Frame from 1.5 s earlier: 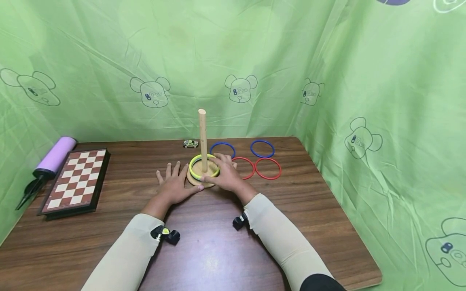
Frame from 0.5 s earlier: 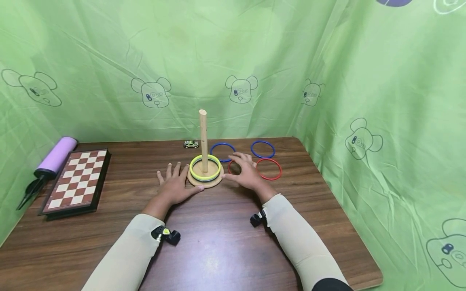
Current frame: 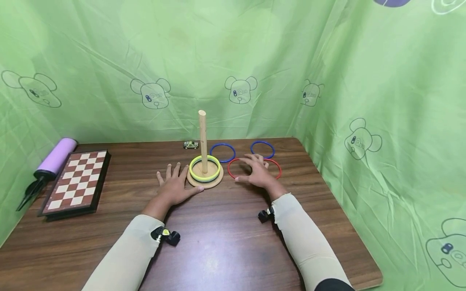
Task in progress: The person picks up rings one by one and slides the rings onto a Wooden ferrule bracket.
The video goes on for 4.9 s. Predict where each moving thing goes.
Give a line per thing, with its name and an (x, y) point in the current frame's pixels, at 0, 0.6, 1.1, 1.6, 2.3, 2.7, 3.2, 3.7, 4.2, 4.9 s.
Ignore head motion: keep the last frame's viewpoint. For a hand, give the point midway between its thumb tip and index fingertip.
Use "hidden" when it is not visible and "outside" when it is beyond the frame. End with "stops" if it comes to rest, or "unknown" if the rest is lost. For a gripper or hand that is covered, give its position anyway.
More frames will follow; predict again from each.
red plastic ring: (240, 169) (241, 169) (240, 171) (239, 166) (240, 149) (236, 133) (224, 121) (208, 126) (206, 147) (206, 162)
right hand: (236, 169) (239, 171) (238, 172) (239, 165) (239, 149) (235, 134) (223, 120) (207, 127) (205, 148) (205, 162)

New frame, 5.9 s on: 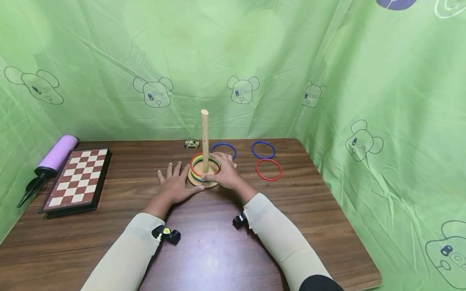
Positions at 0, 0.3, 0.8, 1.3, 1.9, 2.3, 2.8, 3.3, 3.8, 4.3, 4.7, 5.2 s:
right hand: (203, 166) (203, 166) (203, 166) (204, 166) (215, 167) (229, 167) (248, 168) (261, 167) (264, 169) stops

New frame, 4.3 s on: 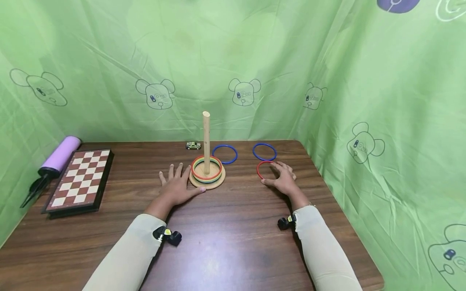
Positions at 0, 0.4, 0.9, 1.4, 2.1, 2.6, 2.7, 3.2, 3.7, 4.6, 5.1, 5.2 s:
red plastic ring: (270, 171) (270, 171) (269, 172) (267, 169) (259, 160) (252, 158) (250, 157) (243, 142) (232, 126) (212, 123) (210, 139) (209, 142)
right hand: (266, 173) (266, 172) (265, 173) (264, 171) (253, 163) (246, 160) (245, 159) (236, 143) (227, 126) (212, 119) (212, 133) (211, 137)

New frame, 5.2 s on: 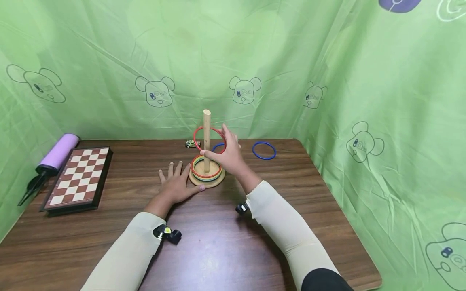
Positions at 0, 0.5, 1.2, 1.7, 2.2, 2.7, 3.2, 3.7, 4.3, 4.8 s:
red plastic ring: (210, 141) (209, 151) (206, 162) stops
right hand: (211, 135) (209, 148) (205, 159) (205, 161) (205, 163) (205, 162) (216, 153) (227, 152) stops

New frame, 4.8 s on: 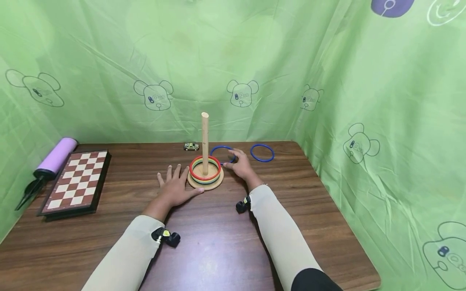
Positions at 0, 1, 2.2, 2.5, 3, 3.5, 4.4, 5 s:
blue plastic ring: (223, 155) (223, 156) (227, 153) (228, 152) (228, 147) (227, 140) (227, 124) (226, 114)
right hand: (225, 157) (222, 157) (226, 155) (227, 152) (226, 148) (225, 141) (225, 128) (224, 119)

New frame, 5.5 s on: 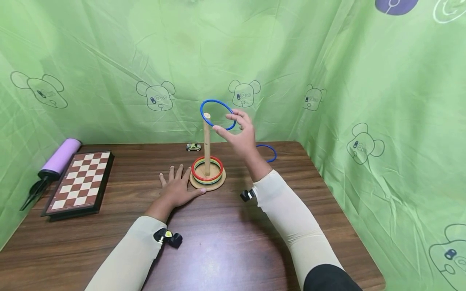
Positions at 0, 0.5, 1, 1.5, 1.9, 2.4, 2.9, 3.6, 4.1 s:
blue plastic ring: (218, 115) (211, 131) (209, 145) (209, 155) (207, 161) (207, 164) stops
right hand: (218, 121) (214, 135) (212, 149) (211, 158) (211, 165) (211, 168) stops

